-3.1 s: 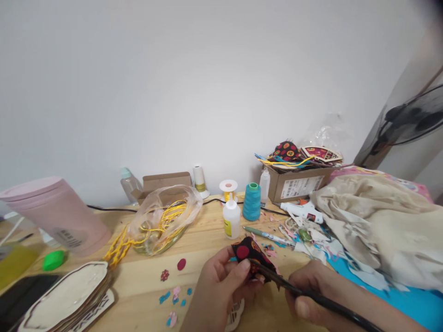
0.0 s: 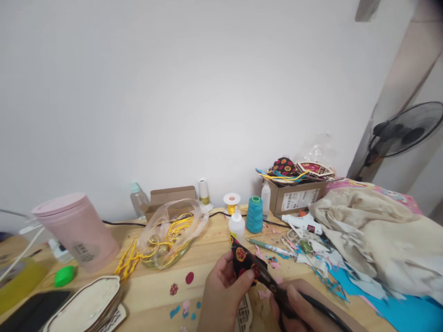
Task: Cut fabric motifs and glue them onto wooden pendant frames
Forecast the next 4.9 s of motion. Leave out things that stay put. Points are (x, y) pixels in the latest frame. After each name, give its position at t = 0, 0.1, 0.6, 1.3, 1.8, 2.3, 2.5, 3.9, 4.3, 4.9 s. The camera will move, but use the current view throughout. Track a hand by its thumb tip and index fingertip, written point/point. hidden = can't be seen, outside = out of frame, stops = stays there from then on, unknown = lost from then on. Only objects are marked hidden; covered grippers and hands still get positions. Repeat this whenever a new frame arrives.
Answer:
black scissors: hidden hidden hidden (282, 270) (277, 265) (262, 276) (257, 279) hidden hidden (265, 303)
black fabric piece with colorful round motifs: (244, 261) (244, 261) (244, 261) (251, 281) (253, 278) (248, 284) (245, 277) (242, 269) (243, 267) (246, 266)
left hand: (253, 269)/(244, 251) (254, 269)/(245, 251) (247, 261)/(239, 248) (257, 271)/(254, 248) (236, 267)/(243, 267) (240, 272)/(239, 272) (241, 275)/(242, 270) (227, 260)/(229, 263) (226, 261)/(227, 264) (230, 263)/(230, 267)

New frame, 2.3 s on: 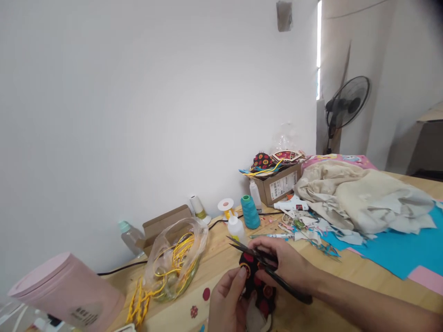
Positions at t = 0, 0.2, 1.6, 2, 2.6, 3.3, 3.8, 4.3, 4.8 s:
black scissors: (267, 265) (263, 269) hidden hidden (277, 287) (274, 286) stops
black fabric piece with colorful round motifs: (258, 277) (254, 271) (250, 266) (250, 264) (252, 261) stops
left hand: (248, 268)/(247, 270) (250, 271)/(250, 267) (235, 264)/(237, 265) (234, 265)/(236, 266) (237, 265)/(239, 269) (242, 265)/(247, 268) stops

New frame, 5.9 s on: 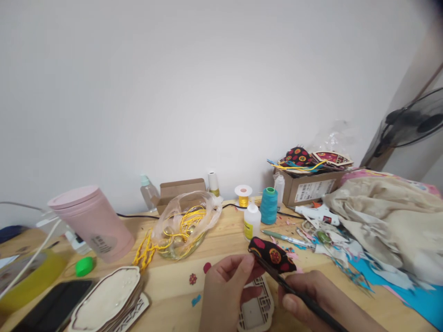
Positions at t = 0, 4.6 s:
black fabric piece with colorful round motifs: (271, 255) (262, 250)
left hand: (253, 251)/(257, 259) (261, 255)/(252, 250)

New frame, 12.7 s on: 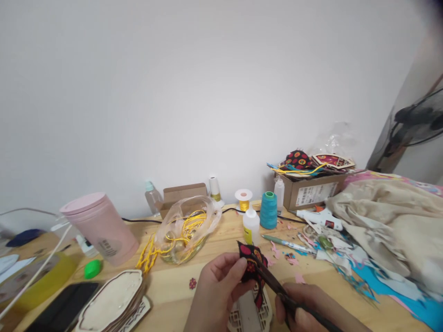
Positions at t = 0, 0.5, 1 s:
left hand: (247, 258)/(248, 259) (254, 267)/(252, 265) (254, 267)/(251, 268)

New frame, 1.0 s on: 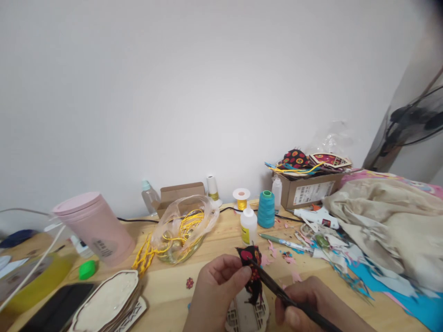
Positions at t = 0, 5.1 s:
black scissors: (285, 298) (281, 288)
right hand: (284, 317)/outside (278, 304)/(299, 322)

